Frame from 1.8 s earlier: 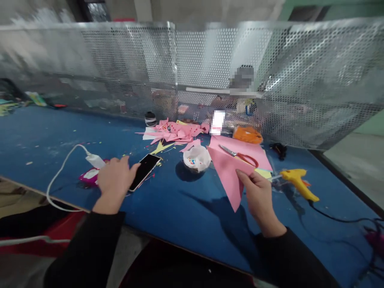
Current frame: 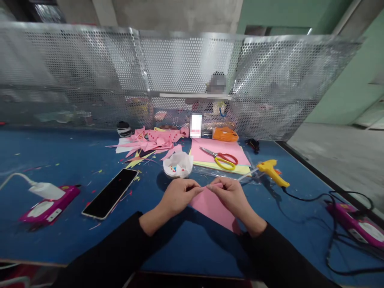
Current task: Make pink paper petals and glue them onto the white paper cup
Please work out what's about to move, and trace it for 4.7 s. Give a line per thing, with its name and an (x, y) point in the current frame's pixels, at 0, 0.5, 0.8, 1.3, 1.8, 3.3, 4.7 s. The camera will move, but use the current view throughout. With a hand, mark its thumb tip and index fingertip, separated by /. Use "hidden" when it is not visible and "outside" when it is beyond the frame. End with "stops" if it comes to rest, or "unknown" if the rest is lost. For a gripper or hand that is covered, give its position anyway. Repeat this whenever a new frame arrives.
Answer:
pink triangular paper sheet: (215, 208) (213, 202) (220, 192) (219, 199) (204, 174) (196, 189) (172, 177)
red and yellow scissors: (221, 158) (221, 158) (221, 158) (221, 158) (221, 158) (221, 158) (234, 179)
left hand: (203, 188)/(202, 196) (199, 183)/(197, 192) (194, 176)/(191, 185) (203, 181)/(198, 190) (194, 172)/(190, 177) (204, 184)/(201, 181) (176, 170)/(175, 171)
right hand: (208, 185)/(211, 191) (215, 175)/(216, 182) (224, 171)/(229, 180) (219, 174)/(224, 185) (217, 175)/(224, 185) (216, 179)/(219, 182) (227, 191)/(226, 173)

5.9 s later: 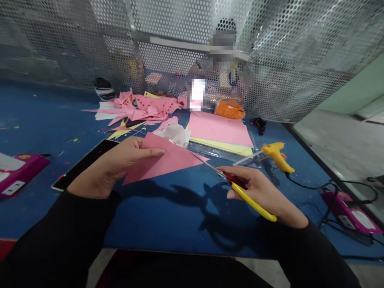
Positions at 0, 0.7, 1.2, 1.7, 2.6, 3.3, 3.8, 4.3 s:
right hand: (221, 195)/(214, 172) (222, 200)/(213, 177) (226, 202)/(216, 178) (222, 199)/(214, 180) (220, 198)/(214, 182) (221, 199)/(215, 179) (224, 203)/(214, 187) (223, 200)/(215, 185)

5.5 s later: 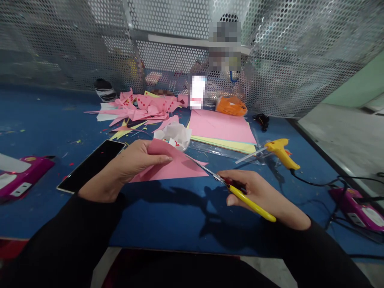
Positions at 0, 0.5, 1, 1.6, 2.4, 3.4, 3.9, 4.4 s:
pink triangular paper sheet: (170, 166) (172, 168) (173, 169) (173, 169) (176, 175) (175, 174) (176, 175) (179, 180)
red and yellow scissors: (229, 185) (229, 187) (228, 187) (228, 187) (223, 188) (222, 188) stops
left hand: (174, 159)/(173, 156) (177, 163)/(175, 160) (177, 163)/(176, 160) (177, 159)/(177, 160) (185, 163)/(185, 164) (182, 160)/(180, 161) (184, 162)/(182, 162) (188, 167)/(188, 167)
right hand: (221, 201)/(214, 182) (217, 199)/(215, 185) (216, 198)/(216, 190) (217, 203)/(214, 186) (211, 199)/(210, 183) (209, 194)/(213, 188) (209, 197)/(210, 177) (208, 196)/(210, 179)

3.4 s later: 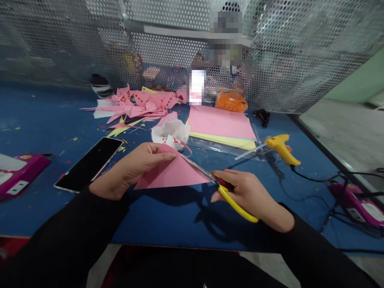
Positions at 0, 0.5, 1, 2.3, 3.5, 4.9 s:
pink triangular paper sheet: (173, 171) (174, 172) (176, 177) (177, 177) (178, 181) (184, 190)
left hand: (180, 157)/(178, 158) (182, 159)/(180, 159) (186, 163)/(186, 164) (184, 159)/(181, 162) (187, 164)/(185, 163) (191, 168)/(192, 169)
right hand: (208, 191)/(212, 185) (207, 194)/(209, 174) (207, 193)/(208, 176) (206, 191)/(210, 177) (207, 195)/(209, 178) (214, 189)/(207, 180)

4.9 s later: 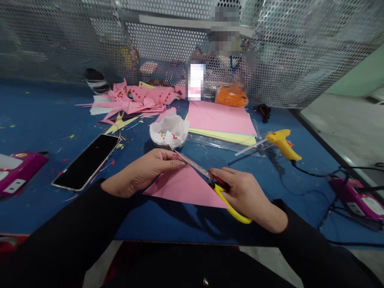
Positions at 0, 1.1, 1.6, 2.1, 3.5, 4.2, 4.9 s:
pink triangular paper sheet: (183, 186) (173, 169) (179, 176) (227, 167) (226, 181) (202, 195) (191, 204)
red and yellow scissors: (216, 183) (215, 124) (221, 130) stops
left hand: (190, 165)/(191, 166) (175, 142)/(174, 149) (166, 138)/(169, 142) (187, 160)/(189, 158) (186, 180)/(194, 174) (193, 190)/(190, 174) (169, 207)/(181, 194)
right hand: (214, 186)/(207, 176) (212, 124)/(217, 122) (203, 166)/(209, 173) (247, 181)/(242, 182) (242, 185)/(243, 197) (211, 184)/(197, 178) (208, 214)/(196, 201)

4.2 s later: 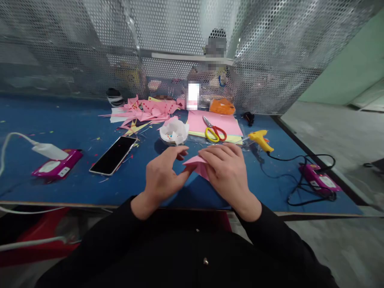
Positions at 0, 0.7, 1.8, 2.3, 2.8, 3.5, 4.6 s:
pink triangular paper sheet: (199, 166) (192, 183) (190, 175) (190, 175) (190, 175) (191, 174) (190, 169)
left hand: (193, 163)/(191, 154) (176, 184)/(185, 176) (181, 182)/(178, 188) (181, 182)/(175, 189) (181, 182)/(176, 187) (191, 202)/(195, 184) (182, 154)/(181, 151)
right hand: (204, 157)/(196, 155) (205, 189)/(196, 181) (197, 182)/(204, 188) (197, 182)/(205, 187) (198, 182)/(204, 187) (203, 192)/(201, 178) (201, 173)/(197, 169)

